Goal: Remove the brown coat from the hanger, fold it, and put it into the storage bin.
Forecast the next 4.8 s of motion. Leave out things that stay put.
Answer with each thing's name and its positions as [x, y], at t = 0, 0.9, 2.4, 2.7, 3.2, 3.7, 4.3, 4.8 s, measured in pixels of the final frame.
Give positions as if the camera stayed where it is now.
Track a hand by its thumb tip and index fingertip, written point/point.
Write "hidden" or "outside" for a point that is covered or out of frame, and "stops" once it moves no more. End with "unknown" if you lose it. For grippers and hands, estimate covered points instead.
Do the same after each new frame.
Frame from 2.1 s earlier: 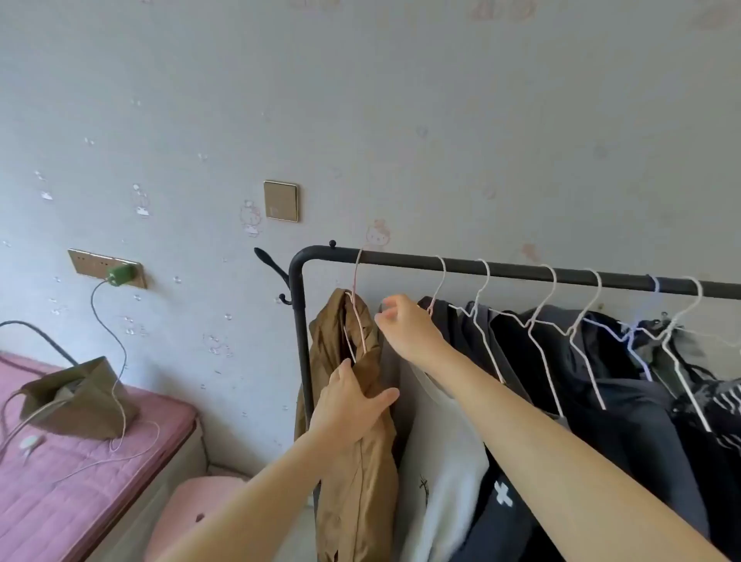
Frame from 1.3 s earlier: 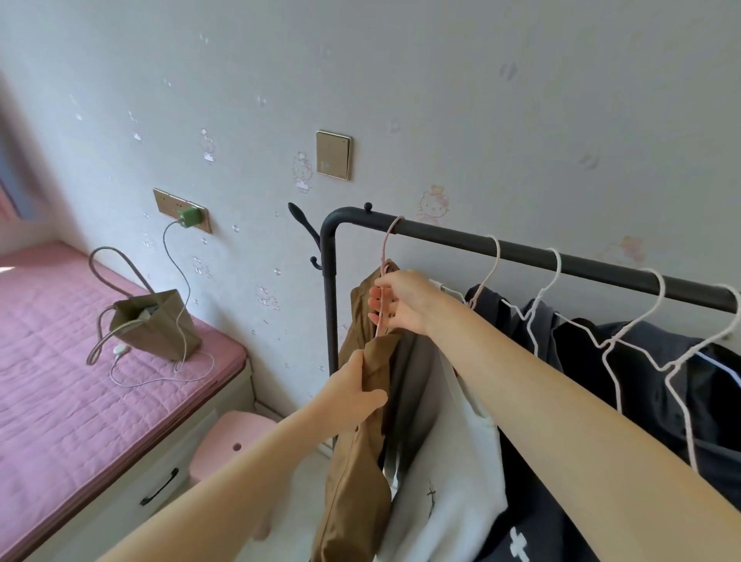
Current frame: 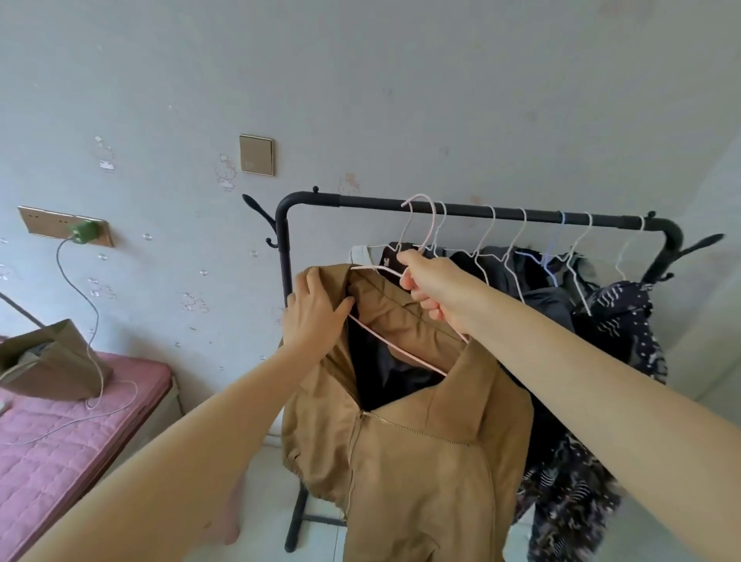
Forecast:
brown zip-up jacket: [411, 435] [379, 428] [244, 360] [238, 368] [215, 419] [177, 475] outside hidden
pink wire hanger: [411, 311] [428, 318] [345, 254] [340, 252] [327, 267] [327, 267] hidden hidden
left hand: [350, 298]/[316, 273] [281, 278]/[287, 291] [204, 274]/[213, 275] [196, 260]/[202, 263] [134, 236]/[152, 238] [17, 259]/[55, 274] unknown
right hand: [400, 259]/[408, 283] [462, 306]/[483, 318] [342, 243]/[338, 246] [345, 252]/[344, 256] [300, 318]/[311, 294] [247, 363]/[267, 376] [28, 420]/[48, 419] unknown

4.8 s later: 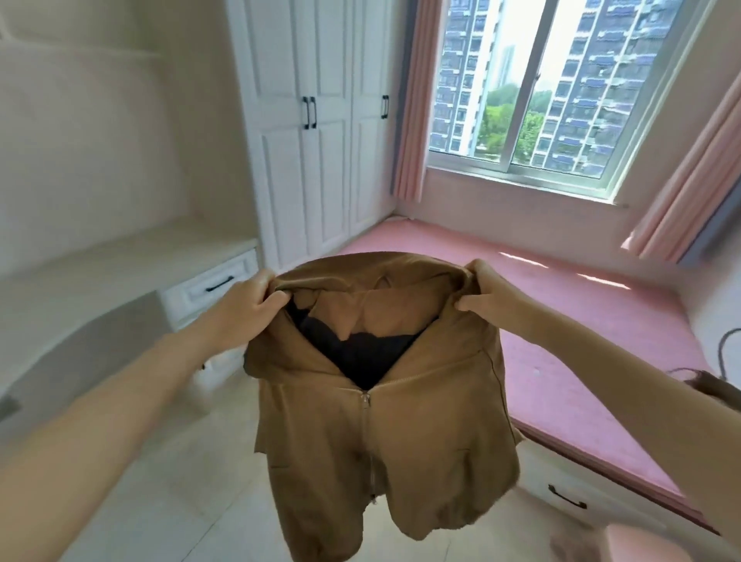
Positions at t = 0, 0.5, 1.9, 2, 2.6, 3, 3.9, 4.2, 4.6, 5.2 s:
brown zip-up jacket: [376, 406] [77, 409] outside outside outside outside outside outside outside outside
left hand: [285, 290]/[270, 302] outside outside outside outside outside outside outside outside outside
right hand: [456, 299]/[459, 283] [170, 268]/[190, 273] outside outside outside outside outside [11, 319]/[19, 322] outside/[6, 289] [33, 276]/[12, 269]

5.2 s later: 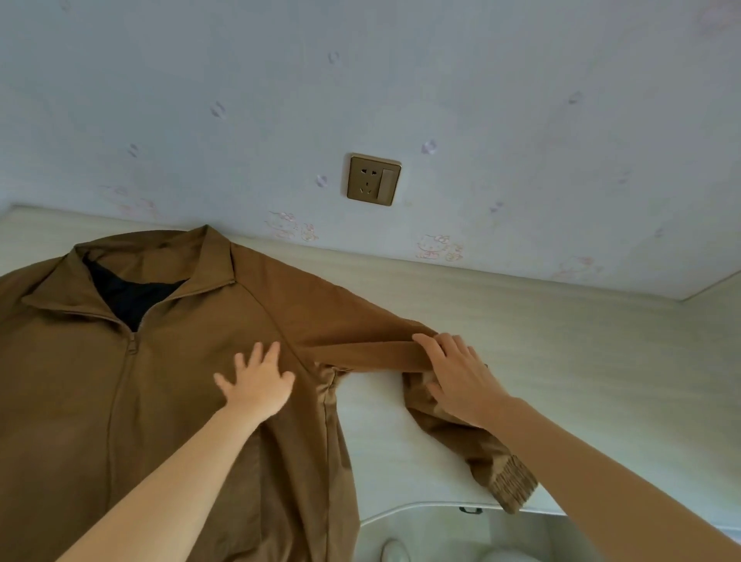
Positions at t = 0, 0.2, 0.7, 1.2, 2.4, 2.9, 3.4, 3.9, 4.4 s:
brown zip-up jacket: [145, 411] [158, 416] [228, 404] [251, 421] [164, 465] [170, 457] [111, 466] [115, 470] [104, 489]
left hand: [289, 367]/[276, 337] [361, 380]/[356, 338] [370, 337]/[376, 311] [383, 384]/[389, 350] [335, 411]/[328, 405] [321, 397]/[314, 387] [213, 417]/[229, 422] [147, 480]/[168, 495] [228, 535]/[170, 515]
right hand: [427, 374]/[416, 333] [461, 380]/[472, 322] [507, 365]/[502, 358] [573, 371]/[553, 344] [349, 305]/[354, 287] [327, 292]/[338, 284] [241, 257]/[247, 256] [193, 295]/[193, 278] [200, 428]/[153, 431]

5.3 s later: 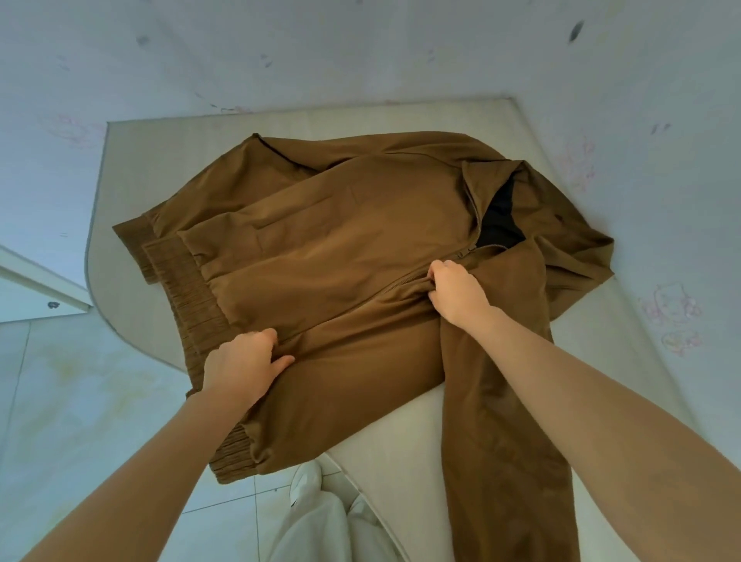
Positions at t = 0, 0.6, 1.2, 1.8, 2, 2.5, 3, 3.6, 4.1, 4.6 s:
brown zip-up jacket: [359, 295] [374, 304] [364, 265] [351, 241] [351, 235] [361, 267] [369, 271] [363, 268] [362, 264] [361, 252]
left hand: [293, 349]/[275, 349] [467, 339]/[443, 316] [439, 234]/[431, 223] [398, 221]/[393, 218] [398, 236]/[392, 220] [492, 313]/[500, 277] [509, 360]/[526, 306] [459, 267]/[439, 282] [454, 284]/[456, 293] [423, 276]/[428, 286]
right hand: [429, 286]/[430, 275] [539, 334]/[553, 334] [570, 188]/[576, 210] [472, 174]/[479, 171] [464, 182]/[480, 171] [548, 286]/[563, 284] [571, 321]/[579, 312] [500, 239]/[511, 236] [541, 249]/[540, 241] [500, 259]/[501, 254]

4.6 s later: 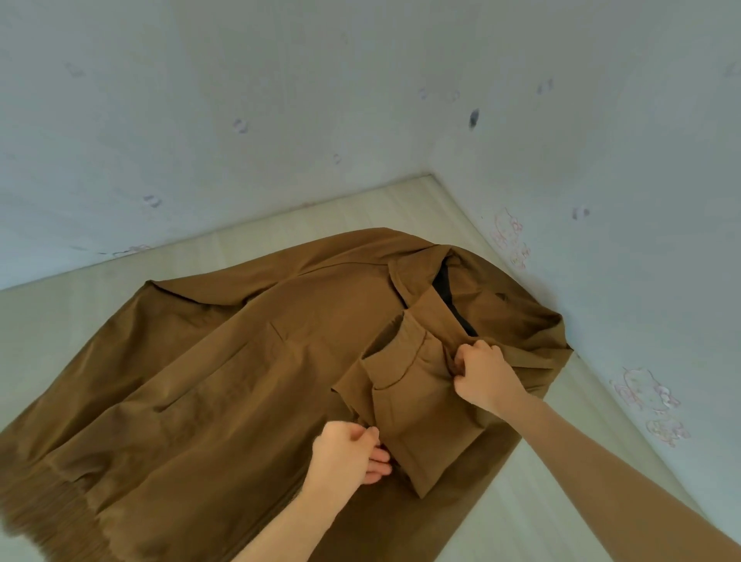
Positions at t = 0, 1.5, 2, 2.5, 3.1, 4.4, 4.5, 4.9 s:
brown zip-up jacket: [295, 406] [290, 366] [305, 402] [319, 456] [304, 465] [317, 481] stops
left hand: [371, 428]/[379, 437] [243, 249]/[231, 252] [265, 322]/[261, 311] [286, 439]/[289, 388] [143, 477]/[140, 437] outside/[196, 551] outside/[206, 536] [266, 424]/[273, 427]
right hand: [454, 369]/[454, 363] [359, 219]/[362, 210] [429, 263]/[427, 254] [432, 329]/[429, 292] [300, 371]/[295, 370] [347, 445]/[322, 430] [348, 449]/[319, 429] [372, 330]/[367, 316]

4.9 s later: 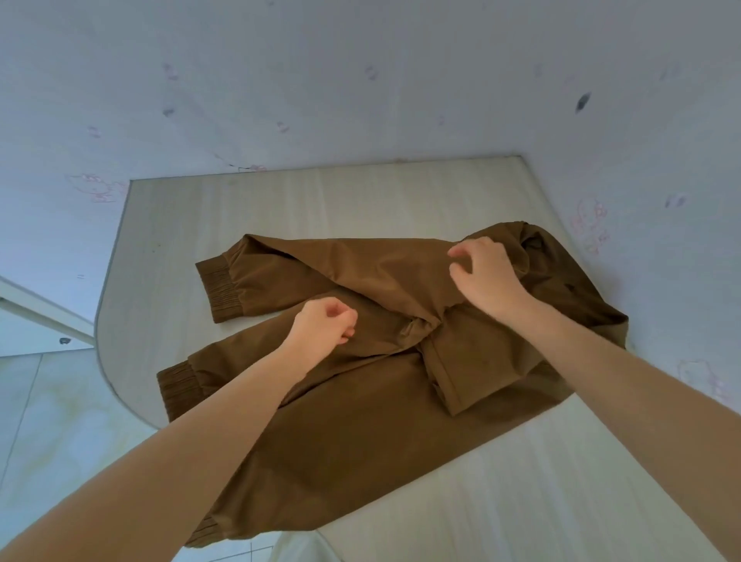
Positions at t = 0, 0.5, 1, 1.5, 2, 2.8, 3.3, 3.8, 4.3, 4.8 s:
brown zip-up jacket: [382, 371] [390, 356] [403, 371] [397, 359] [401, 358] [424, 351] [433, 346] [422, 366] [413, 380] [434, 373]
left hand: [353, 312]/[356, 318] [406, 270]/[392, 264] [441, 354]/[429, 346] [448, 384]/[432, 346] [442, 331]/[428, 321] [401, 262]/[395, 265] [406, 229]/[410, 204] [435, 331]/[472, 306] [429, 351]/[444, 319] [449, 346]/[449, 304]
right hand: [454, 261]/[450, 251] [447, 236]/[452, 235] [521, 325]/[515, 329] [460, 296]/[474, 308] [524, 307]/[534, 306] [443, 327]/[448, 297] [457, 326]/[453, 306] [541, 330]/[530, 340] [483, 405]/[493, 347] [500, 381]/[502, 316]

